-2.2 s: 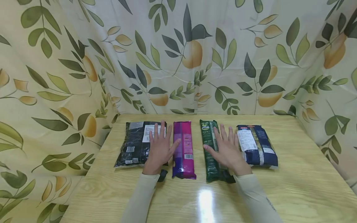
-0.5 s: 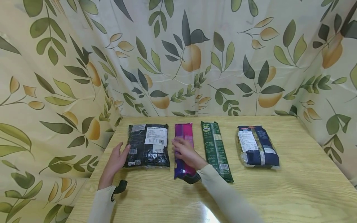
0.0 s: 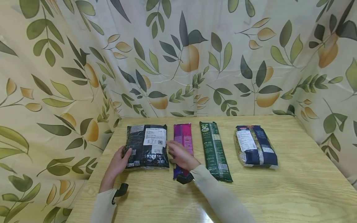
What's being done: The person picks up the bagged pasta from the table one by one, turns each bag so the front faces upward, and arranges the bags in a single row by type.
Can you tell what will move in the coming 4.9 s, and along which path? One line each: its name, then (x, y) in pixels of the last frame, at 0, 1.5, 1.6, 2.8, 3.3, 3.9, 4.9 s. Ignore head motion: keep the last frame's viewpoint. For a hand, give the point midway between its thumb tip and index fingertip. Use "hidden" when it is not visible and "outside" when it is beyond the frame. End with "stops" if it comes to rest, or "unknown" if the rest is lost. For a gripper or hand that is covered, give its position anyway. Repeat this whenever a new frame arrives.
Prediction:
black bag of penne pasta: (146, 146) (145, 149) (145, 149) (147, 147) (149, 146) (153, 145) (157, 143)
left hand: (134, 147) (135, 148) (135, 148) (139, 148) (141, 149) (145, 148) (152, 149)
right hand: (173, 142) (166, 149) (166, 148) (169, 147) (171, 145) (173, 141) (171, 135)

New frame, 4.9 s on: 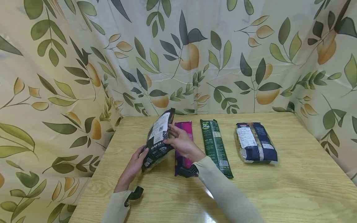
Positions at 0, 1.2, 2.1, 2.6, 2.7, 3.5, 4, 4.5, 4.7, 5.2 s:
black bag of penne pasta: (158, 140) (150, 139) (143, 139) (141, 138) (140, 138) (139, 137) (139, 137) (138, 137) (137, 138) (134, 140)
left hand: (153, 146) (148, 148) (133, 135) (134, 131) (133, 132) (132, 132) (132, 132) (131, 133) (130, 134) (123, 138)
right hand: (172, 132) (154, 128) (139, 130) (141, 134) (143, 134) (165, 139) (156, 144) (159, 143) stops

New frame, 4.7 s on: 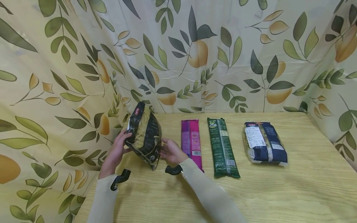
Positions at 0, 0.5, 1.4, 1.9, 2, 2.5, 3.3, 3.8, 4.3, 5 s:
black bag of penne pasta: (144, 134) (141, 136) (146, 138) (144, 141) stops
left hand: (137, 130) (131, 135) (136, 141) (134, 143) (133, 144) (133, 146) (132, 148) (131, 147) (129, 135) (162, 118)
right hand: (166, 139) (165, 140) (170, 137) (168, 139) (168, 140) (170, 141) (170, 142) (170, 142) (183, 127) (205, 116)

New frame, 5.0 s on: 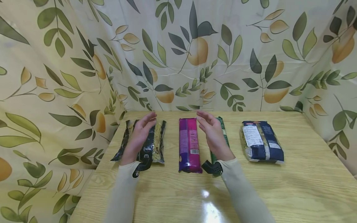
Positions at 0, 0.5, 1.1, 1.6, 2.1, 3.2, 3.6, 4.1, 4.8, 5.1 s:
left hand: (161, 117) (179, 122) (184, 129) (188, 132) (190, 134) (192, 135) (194, 136) stops
right hand: (204, 114) (209, 119) (207, 127) (205, 131) (204, 133) (203, 133) (205, 132) (204, 131) (201, 131) (199, 131)

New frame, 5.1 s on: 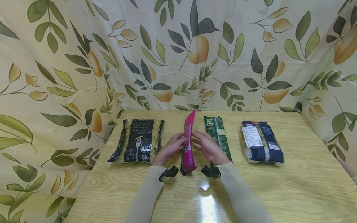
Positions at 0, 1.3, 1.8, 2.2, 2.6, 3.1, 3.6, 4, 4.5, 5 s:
left hand: (194, 135) (189, 137) (189, 137) (189, 137) (190, 136) (190, 137) (190, 137) (190, 138) (187, 138) (186, 138)

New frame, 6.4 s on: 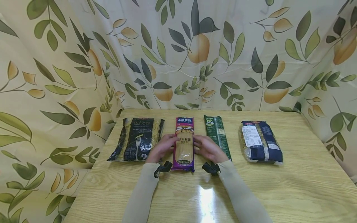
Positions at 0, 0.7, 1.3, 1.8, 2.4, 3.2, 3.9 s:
left hand: (185, 137) (182, 133) (185, 128) (188, 126) (201, 124) (213, 131) (217, 136)
right hand: (198, 136) (204, 131) (215, 123) (221, 119) (233, 118) (234, 123) (233, 129)

